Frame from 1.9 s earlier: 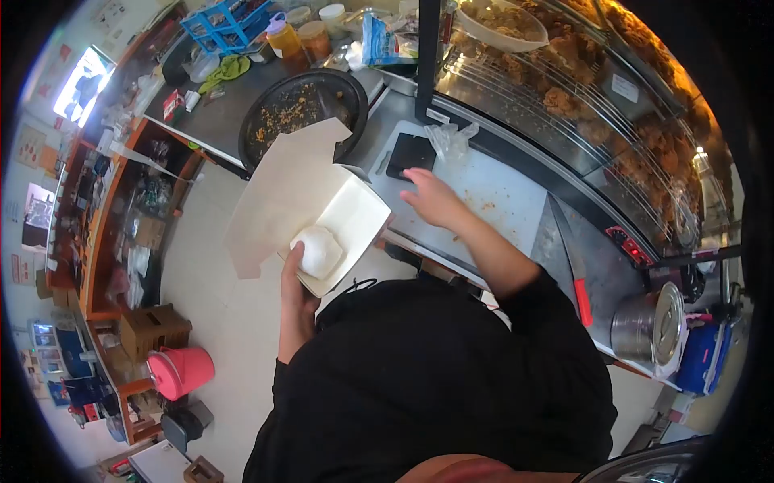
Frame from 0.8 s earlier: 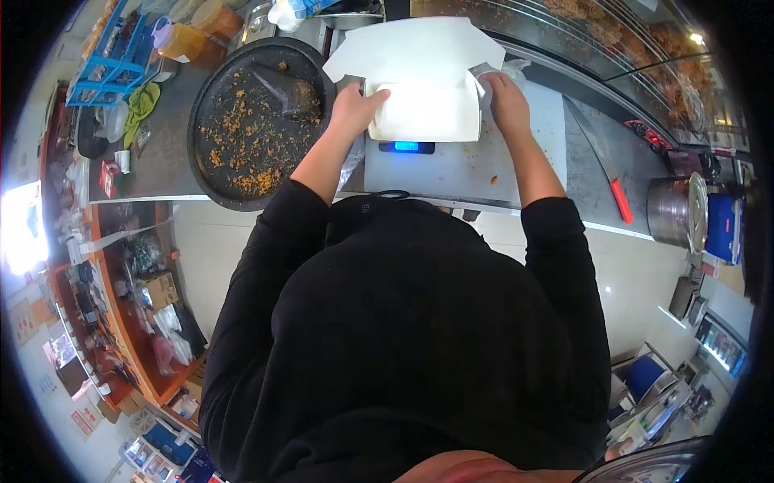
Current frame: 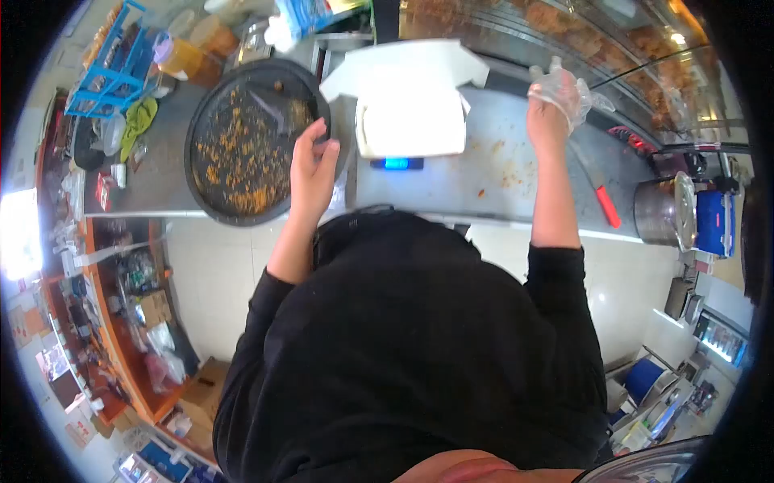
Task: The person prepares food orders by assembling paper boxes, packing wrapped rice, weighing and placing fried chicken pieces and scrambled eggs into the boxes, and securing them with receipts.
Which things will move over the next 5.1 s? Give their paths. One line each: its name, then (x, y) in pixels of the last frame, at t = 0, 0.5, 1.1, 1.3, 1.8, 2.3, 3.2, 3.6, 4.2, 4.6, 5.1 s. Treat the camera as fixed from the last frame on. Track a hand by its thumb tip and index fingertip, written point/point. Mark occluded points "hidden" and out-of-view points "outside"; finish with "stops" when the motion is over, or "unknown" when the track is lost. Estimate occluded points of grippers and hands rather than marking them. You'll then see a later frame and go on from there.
clear plastic bowl of fried chicken: hidden hidden hidden hidden (386, 111) (387, 149) (362, 141) (316, 156) (343, 150) (353, 145) (341, 144)
thin clear plastic bag: (564, 94) outside outside outside (411, 222) (323, 184) (309, 119) (397, 119) (319, 156) (313, 127) (376, 68)
portion of fried chicken pieces: hidden hidden hidden hidden hidden hidden (345, 92) (411, 101) (415, 113) (418, 122) (422, 136)
left hand: (334, 147)/(322, 127) (352, 129)/(334, 92) (300, 148)/(283, 125) (312, 144)/(305, 120) (339, 131)/(365, 116) (348, 166)/(368, 143) (323, 156)/(347, 136) (278, 179)/(301, 155) (300, 167)/(329, 143) (304, 150)/(335, 136) (301, 161)/(320, 144)
right hand: (530, 87)/(549, 75) outside outside outside (422, 178)/(435, 166) (389, 176)/(352, 124) (378, 139)/(367, 79) (423, 131)/(430, 111) (377, 155)/(354, 97) (352, 144)/(346, 126) (389, 88)/(388, 71)

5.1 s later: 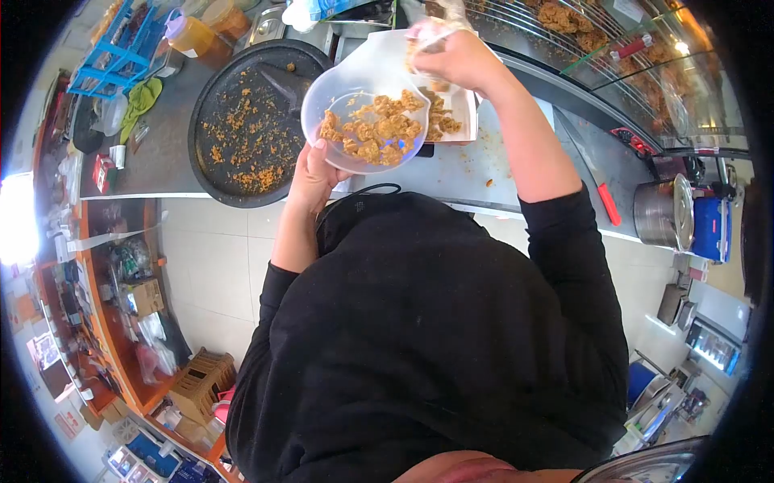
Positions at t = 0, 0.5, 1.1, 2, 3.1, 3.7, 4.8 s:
white paper takeaway box: (443, 101) (443, 101) (443, 101) (443, 101) (443, 101) (443, 101) (427, 123)
clear plastic bowl of fried chicken: (365, 117) (357, 117) (359, 109) (369, 120) (390, 119) (466, 74) hidden
thin clear plastic bag: (435, 29) (457, 76) (378, 80) (416, 32) (408, 77) (535, 94) (541, 115)
portion of fried chicken pieces: (440, 114) (440, 114) (440, 114) (440, 114) hidden hidden (442, 129)
left hand: (320, 135)/(336, 122) (310, 136)/(327, 122) (321, 127)/(338, 114) (320, 138)/(336, 120) (337, 139)/(354, 117) (391, 83)/(413, 65) (352, 122)/(346, 122)
right hand: (411, 70)/(410, 55) (444, 94)/(449, 83) (390, 132)/(377, 102) (407, 71)/(400, 54) (432, 114)/(424, 93) (536, 90)/(521, 101) (527, 126)/(530, 113)

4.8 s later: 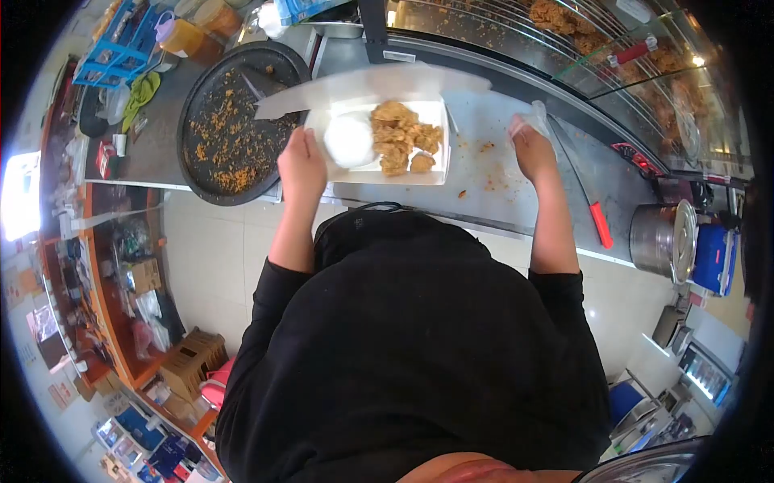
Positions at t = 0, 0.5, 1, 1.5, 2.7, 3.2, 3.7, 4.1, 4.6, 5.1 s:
white paper takeaway box: (382, 133) (268, 162) (253, 165) (256, 150) (211, 232) (162, 308) (132, 273) (102, 244) (89, 188) (93, 166)
thin clear plastic bag: (527, 123) (490, 138) (490, 138) (490, 138) (490, 138) hidden hidden hidden hidden hidden
portion of fried chicken pieces: (404, 138) (293, 162) (275, 170) (265, 147) (226, 224) (163, 305) (131, 268) (100, 237) (88, 184) (89, 162)
sliding glass door with red handle: (633, 54) (633, 54) (633, 54) (633, 54) outside outside hidden hidden hidden hidden
clear packet of brown sauce: hidden hidden hidden (139, 128) (139, 128) (139, 128) (139, 128) (143, 127) (84, 142) (93, 173)
left hand: (308, 132)/(306, 130) (217, 202)/(224, 201) (199, 201)/(208, 199) (181, 167)/(186, 160) (184, 286)/(186, 284) (158, 343)/(163, 338) (125, 304)/(131, 304) (98, 273)/(104, 273) (82, 210)/(86, 211) (84, 182)/(87, 182)
right hand: (509, 135)/(514, 121) (406, 162)/(399, 148) (375, 174)/(360, 148) (545, 92)/(560, 70) (490, 5)/outside outside (126, 154)/(126, 149) (140, 126)/(138, 116) (79, 150)/(80, 146) (86, 172)/(85, 170)

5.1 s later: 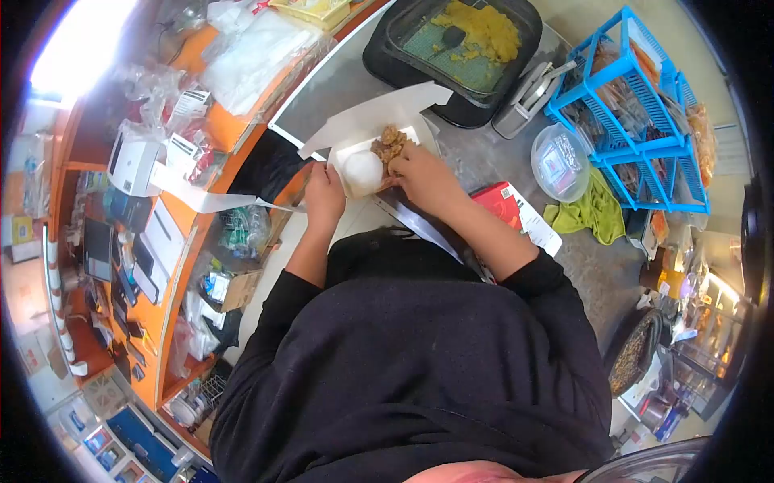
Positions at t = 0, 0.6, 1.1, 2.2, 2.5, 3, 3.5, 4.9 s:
white paper takeaway box: (377, 150) (395, 149) stops
portion of fried chicken pieces: (392, 144) (410, 135) stops
clear packet of brown sauce: (389, 181) (418, 135) stops
black mesh food cover: (452, 53) (452, 53) (452, 53) outside outside outside (513, 3) (562, 25)
small black spatula: (450, 40) (450, 40) (450, 40) (476, 21) (471, 25) (473, 24) (467, 48) (383, 118)
portion of scrambled egg: hidden hidden hidden hidden hidden (462, 53) (463, 51) (375, 113)
left hand: (330, 165)/(329, 166) (331, 170)/(336, 168) (377, 55)/(385, 69) outside outside outside outside outside
right hand: (400, 180)/(400, 173) (449, 123)/(449, 114) (487, 114)/(487, 117) (485, 29)/(485, 28) (474, 35)/(475, 34) (491, 26)/(488, 23) (488, 53)/(485, 52) (411, 116)/(416, 110)

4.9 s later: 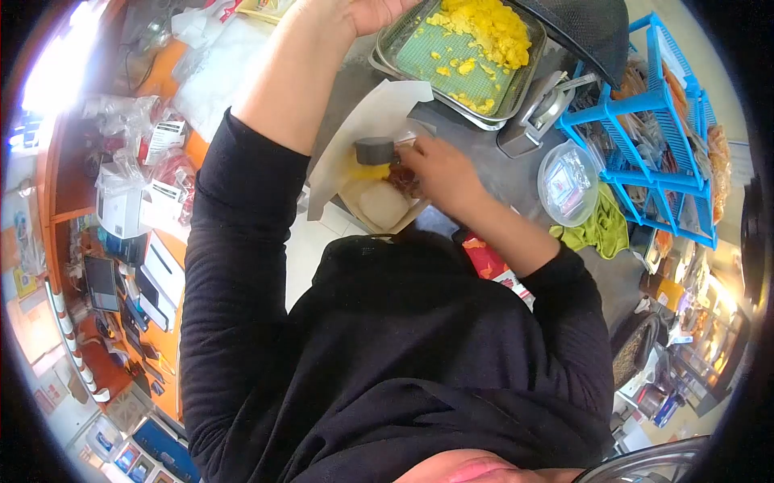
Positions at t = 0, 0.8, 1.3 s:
black mesh food cover: (583, 31) outside (545, 3)
small black spatula: (375, 151) (483, 30) (464, 73)
right hand: (407, 162)/(413, 153) (475, 52)/(478, 50) (499, 86)/(490, 82)

